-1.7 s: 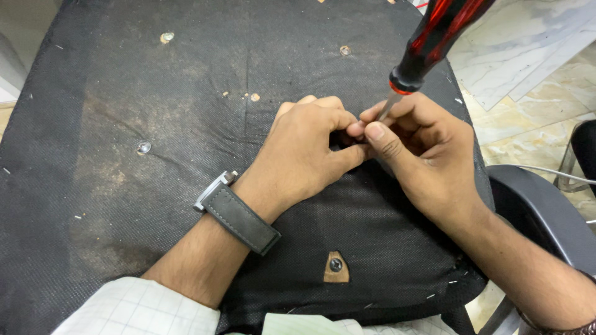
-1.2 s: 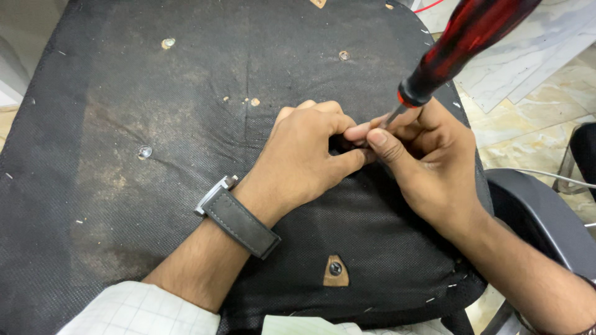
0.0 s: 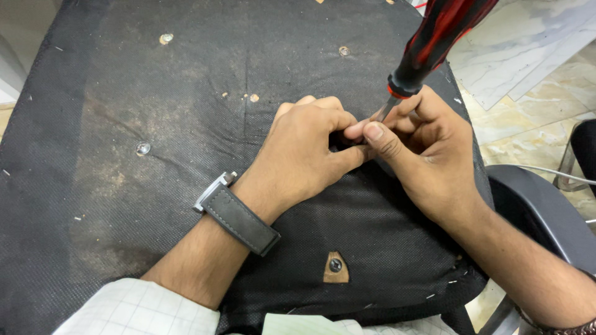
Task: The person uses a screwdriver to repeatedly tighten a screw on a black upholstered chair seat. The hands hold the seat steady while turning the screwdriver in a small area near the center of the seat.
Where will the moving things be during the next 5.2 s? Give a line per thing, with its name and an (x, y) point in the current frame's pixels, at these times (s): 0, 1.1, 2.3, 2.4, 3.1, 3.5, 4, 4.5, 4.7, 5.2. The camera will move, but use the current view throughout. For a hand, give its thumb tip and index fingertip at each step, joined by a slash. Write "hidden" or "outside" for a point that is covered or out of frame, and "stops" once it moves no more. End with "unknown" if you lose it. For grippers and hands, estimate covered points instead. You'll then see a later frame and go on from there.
red and black screwdriver: (414, 67) (435, 73) (439, 68) (436, 66) (423, 78) (418, 77) (409, 63) (404, 54) (413, 60) (398, 71)
right hand: (374, 128)/(381, 120) (377, 124)/(386, 124) (385, 122)/(382, 116) (384, 122)/(375, 114) (374, 130)/(371, 119) (370, 129)/(381, 132) (374, 130)/(377, 118) (375, 126)/(371, 117) (376, 123)/(386, 116) (370, 134)/(371, 121)

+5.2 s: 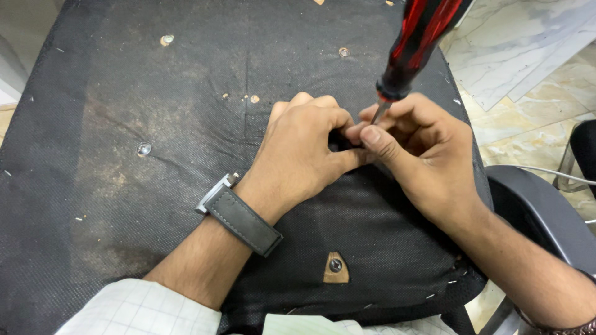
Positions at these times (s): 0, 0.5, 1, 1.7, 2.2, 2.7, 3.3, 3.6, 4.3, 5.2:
red and black screwdriver: (399, 73) (406, 61) (418, 59) (412, 54) (429, 59) (439, 72) (446, 70) (422, 66) (424, 59) (436, 74)
right hand: (372, 134)/(372, 122) (375, 132)/(372, 123) (379, 126)/(375, 122) (376, 127)/(373, 119) (383, 122)/(369, 118) (382, 126)/(383, 122) (383, 123)/(388, 125) (378, 130)/(378, 122) (381, 127)/(386, 123) (380, 128)/(382, 128)

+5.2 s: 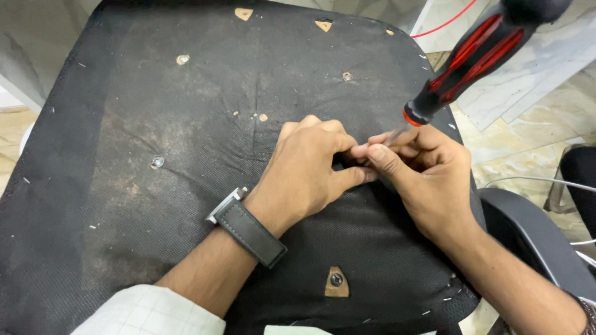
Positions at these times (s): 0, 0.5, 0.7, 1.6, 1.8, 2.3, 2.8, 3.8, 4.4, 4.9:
red and black screwdriver: (428, 100) (413, 104) (411, 106) (411, 101) (404, 91) (414, 92) (405, 99) (402, 97) (405, 97) (420, 106)

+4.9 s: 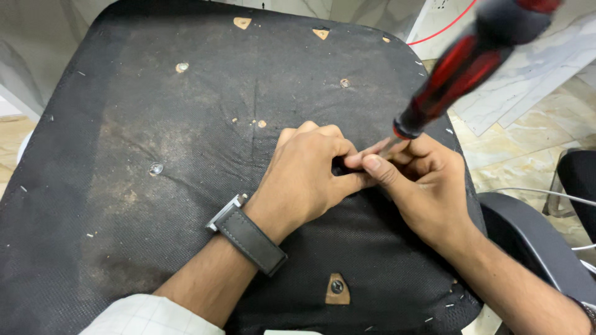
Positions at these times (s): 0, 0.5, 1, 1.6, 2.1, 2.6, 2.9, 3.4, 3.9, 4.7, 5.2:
red and black screwdriver: (417, 114) (418, 104) (410, 99) (408, 89) (419, 91) (420, 107) (417, 110) (425, 104) (407, 93) (428, 100) (413, 98)
right hand: (373, 161)/(368, 153) (377, 155)/(378, 153) (372, 155)/(379, 151) (372, 152)/(387, 146) (377, 149)/(389, 142) (376, 156)/(385, 135) (371, 154)/(380, 156) (378, 152)/(385, 136) (376, 153)/(379, 140) (378, 150)/(388, 152) (375, 151)/(383, 144)

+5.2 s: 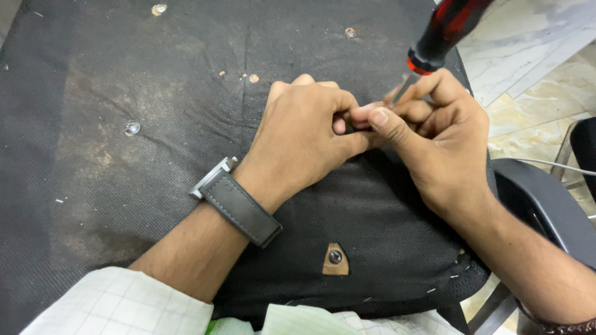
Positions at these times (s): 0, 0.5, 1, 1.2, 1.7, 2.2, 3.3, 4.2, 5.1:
red and black screwdriver: (435, 45) (432, 39) (443, 31) (428, 36) (435, 52) (422, 43) (425, 50) (455, 46) (465, 50)
right hand: (384, 110)/(394, 102) (383, 111)/(381, 101) (392, 105)/(383, 98) (382, 108)/(383, 100) (383, 115)/(372, 105) (382, 113)/(387, 95) (379, 110)/(386, 99) (385, 105)/(391, 93) (408, 96)/(394, 103)

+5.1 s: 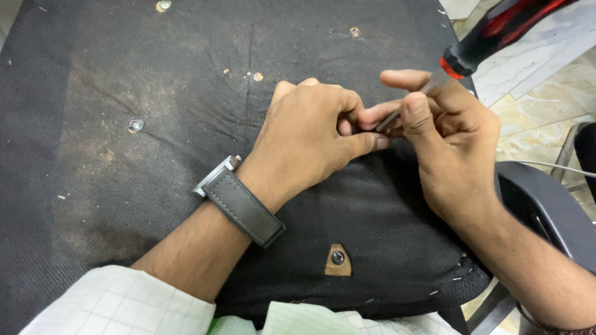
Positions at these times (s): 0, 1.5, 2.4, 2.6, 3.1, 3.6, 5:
red and black screwdriver: (471, 49) (471, 54) (451, 53) (441, 50) (444, 47) (439, 32) (435, 41)
right hand: (413, 95)/(398, 103) (395, 109)/(405, 97) (388, 109)/(396, 112) (392, 112)/(389, 115) (389, 111)/(400, 108) (392, 107)/(398, 100) (385, 113)/(395, 104)

